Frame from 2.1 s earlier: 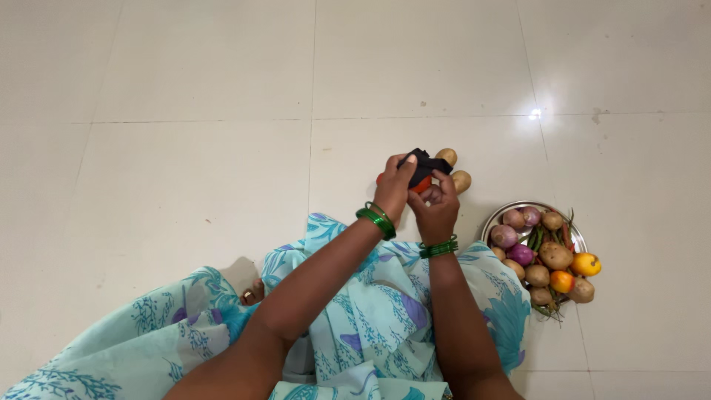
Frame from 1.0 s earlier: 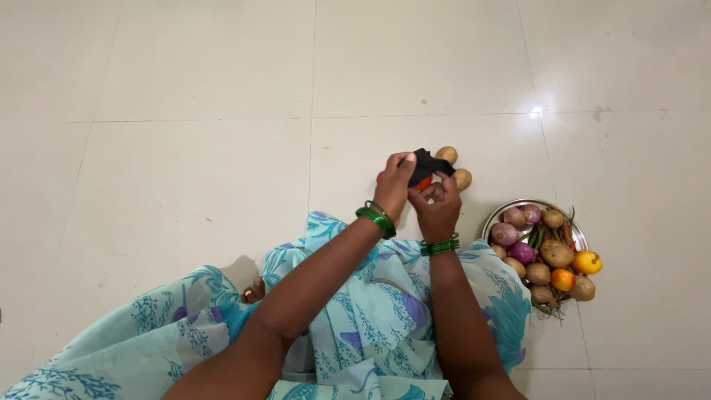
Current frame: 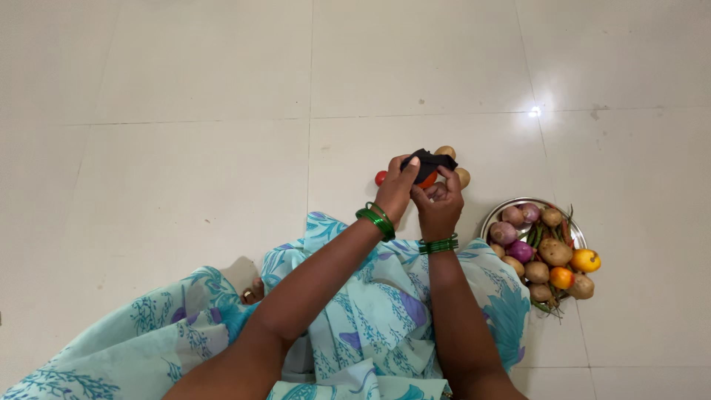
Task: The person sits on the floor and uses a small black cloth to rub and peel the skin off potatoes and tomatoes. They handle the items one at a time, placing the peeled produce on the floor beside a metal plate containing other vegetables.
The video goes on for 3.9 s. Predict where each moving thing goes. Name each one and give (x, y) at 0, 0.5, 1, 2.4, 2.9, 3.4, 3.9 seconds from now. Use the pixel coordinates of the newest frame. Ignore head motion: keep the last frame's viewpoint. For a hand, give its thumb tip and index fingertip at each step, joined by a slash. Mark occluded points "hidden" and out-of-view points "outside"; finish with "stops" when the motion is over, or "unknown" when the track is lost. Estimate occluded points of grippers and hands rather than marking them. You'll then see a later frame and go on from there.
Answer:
small black cloth: (429, 164) (424, 165) (423, 164) (452, 161) (475, 178) (431, 143) (437, 155)
orange-red tomato: (428, 180) (415, 183) (417, 182) (442, 182) (443, 178) stops
left hand: (414, 160)/(415, 157) (407, 152)/(412, 154) (408, 159)/(408, 155) (441, 156)/(437, 141) (468, 174)/(466, 146) (432, 146)/(423, 126) (445, 155)/(426, 127)
right hand: (411, 185)/(435, 167) (400, 191)/(423, 168) (404, 187)/(423, 171) (425, 186)/(445, 171) (448, 181)/(474, 163) (432, 188)/(462, 164) (428, 187)/(457, 162)

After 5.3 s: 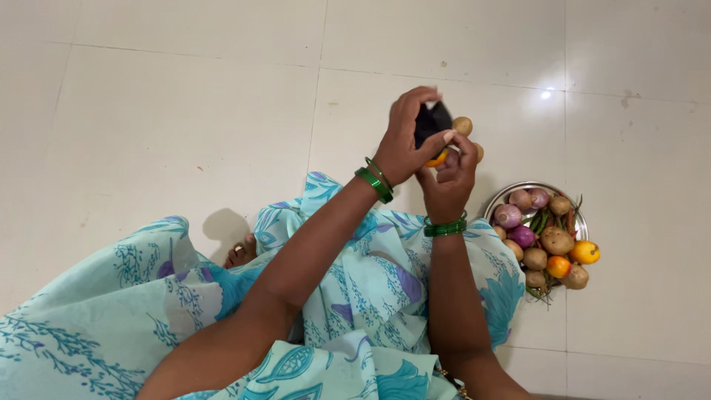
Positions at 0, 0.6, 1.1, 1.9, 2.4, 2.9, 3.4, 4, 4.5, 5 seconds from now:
small black cloth: (431, 121) (435, 129) (436, 128) (436, 130) (431, 128) (436, 130) (424, 122) (444, 133) (438, 130) (446, 134)
orange-red tomato: (437, 158) (444, 149) (443, 151) (445, 151) (445, 146) (454, 142) (440, 141) hidden hidden hidden
left hand: (451, 133)/(437, 104) (441, 127)/(446, 119) (446, 133)/(444, 116) (448, 135)/(444, 120) (444, 132)/(441, 122) (447, 137)/(441, 123) (432, 123)/(428, 119) (457, 144)/(445, 117) (451, 138)/(441, 123) (459, 145)/(451, 119)
right hand: (414, 162)/(451, 134) (421, 156)/(467, 134) (420, 156)/(462, 136) (420, 154)/(460, 136) (424, 157)/(466, 137) (439, 150)/(468, 135) (423, 155)/(455, 134) (432, 153)/(460, 140) (420, 161)/(452, 146) (443, 154)/(467, 134)

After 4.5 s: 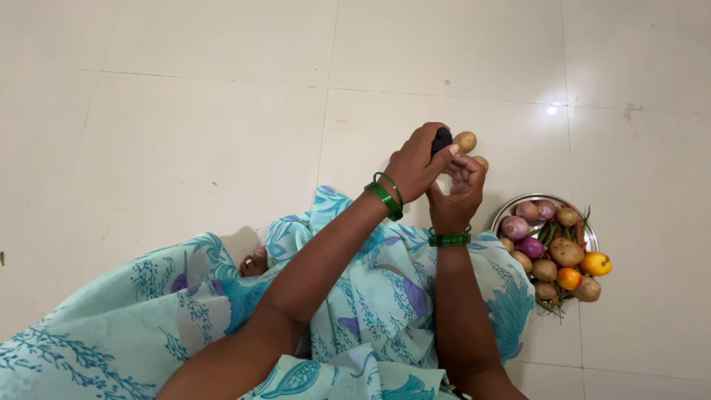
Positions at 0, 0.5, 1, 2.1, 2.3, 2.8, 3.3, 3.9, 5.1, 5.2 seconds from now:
small black cloth: (441, 140) (450, 144) (452, 152) (438, 147) (416, 152) (379, 141) (418, 125) (416, 126) (437, 132) (381, 143)
orange-red tomato: hidden hidden (468, 153) (452, 155) (428, 159) (388, 147) (424, 128) (422, 133) (403, 143) (403, 143)
left hand: (454, 149)/(445, 133) (462, 155)/(454, 130) (463, 166)/(452, 132) (448, 163)/(443, 132) (431, 171)/(421, 142) (397, 162)/(381, 141) (422, 141)/(419, 118) (423, 138)/(414, 123) (430, 114)/(446, 88) (376, 123)/(385, 102)
right hand: (424, 171)/(456, 156) (447, 164)/(471, 144) (453, 162)/(478, 145) (430, 165)/(459, 146) (407, 175)/(433, 150) (422, 189)/(446, 158) (450, 178)/(466, 156) (449, 175)/(461, 154) (445, 182)/(456, 163) (443, 184)/(453, 165)

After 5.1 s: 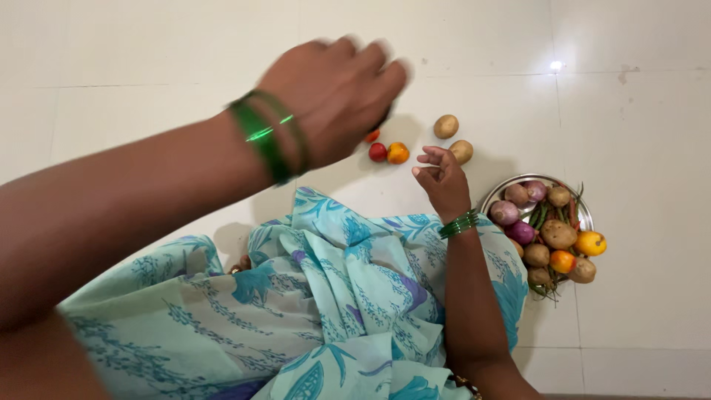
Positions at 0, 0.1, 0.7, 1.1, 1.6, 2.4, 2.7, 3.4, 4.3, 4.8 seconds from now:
small black cloth: (383, 118) (331, 134) (229, 209) (231, 236) (252, 243) (288, 232) (287, 230) (300, 224) stops
orange-red tomato: (372, 136) (372, 136) (372, 136) (352, 139) (372, 141) (368, 137) (373, 147) (368, 140) stops
yellow-orange tomato: (398, 153) (398, 153) (398, 153) (398, 153) (398, 153) (398, 153) (398, 153) (398, 153) (385, 156) (375, 163)
left hand: (374, 101)/(387, 74) (323, 115)/(330, 93) (248, 223)/(243, 192) (252, 251)/(253, 218) (267, 261)/(272, 228) (300, 257)/(304, 226) (300, 257)/(306, 225) (311, 251)/(319, 218) stops
right hand: (415, 169)/(425, 150) (413, 171)/(423, 152) (385, 169)/(394, 148) (358, 156)/(359, 133) (375, 144)/(388, 130) (376, 144)/(379, 127) (381, 157)/(383, 137) (372, 161)/(378, 124) (387, 164)/(416, 144) (383, 174)/(411, 140)

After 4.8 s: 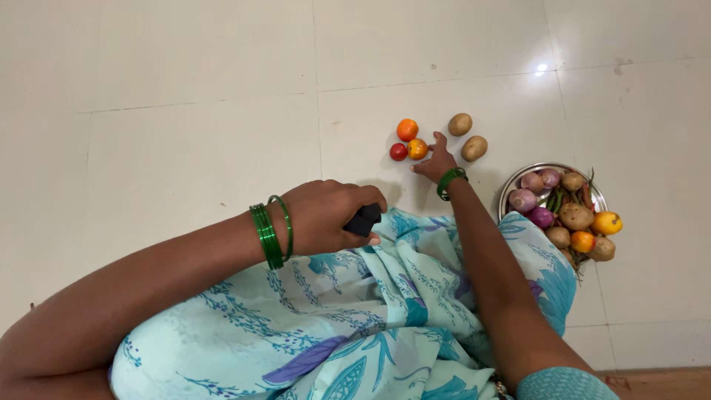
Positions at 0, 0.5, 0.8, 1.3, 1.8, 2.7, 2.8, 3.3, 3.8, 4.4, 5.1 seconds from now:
small black cloth: (363, 219) (372, 215) (379, 205) (363, 195) (359, 201) (362, 190) (365, 186) (339, 197) (375, 174) (423, 157) (479, 139)
pale pinkish-brown onion: (532, 182) (532, 182) (532, 182) hidden hidden (512, 170) (479, 180) (433, 176) (439, 183) (446, 177) (474, 170)
left hand: (377, 244)/(377, 215) (390, 240)/(387, 208) (394, 196)/(385, 193) (370, 176)/(366, 186) (360, 181)/(359, 183) (362, 175)/(361, 174) (366, 172)/(363, 169) (340, 190)/(335, 183) (373, 171)/(368, 165) (421, 170)/(421, 146) (482, 150)/(477, 132)
right hand: (412, 169)/(437, 134) (489, 191)/(499, 172) (583, 188)/(601, 174) (524, 177)/(533, 176) (524, 179)/(538, 172) (514, 159)/(509, 153) (486, 158)/(478, 163) (418, 174)/(417, 163) (427, 186)/(407, 167) (419, 174)/(432, 154) (472, 165)/(484, 148)

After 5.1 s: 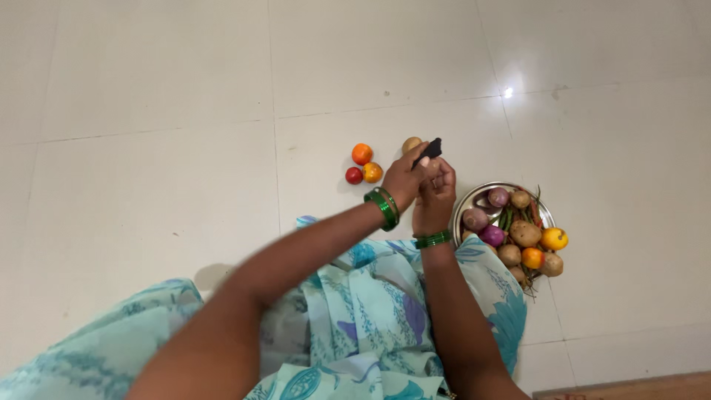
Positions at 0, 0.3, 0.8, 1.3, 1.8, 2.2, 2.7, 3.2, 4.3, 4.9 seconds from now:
small black cloth: (430, 150) (434, 150) (425, 152) (418, 145) (413, 146) (413, 142) (411, 143) (414, 142) (409, 151) (402, 165)
pale pinkish-brown onion: (405, 177) (415, 174) (432, 170) (420, 165) (418, 165) (416, 164) (411, 166) (411, 167) (400, 174) (396, 179)
left hand: (432, 160)/(428, 144) (438, 161)/(433, 142) (432, 162)/(428, 143) (418, 154)/(418, 142) (414, 150)/(419, 143) (410, 146)/(415, 142) (407, 146)/(410, 143) (408, 144)/(412, 144) (400, 137)/(409, 140) (414, 168)/(405, 162)
right hand: (423, 175)/(435, 158) (431, 168)/(442, 151) (424, 169)/(430, 154) (412, 172)/(423, 152) (410, 173)/(422, 152) (408, 174)/(420, 151) (401, 177)/(416, 154) (399, 177)/(417, 154) (387, 188)/(403, 161) (408, 177)/(408, 172)

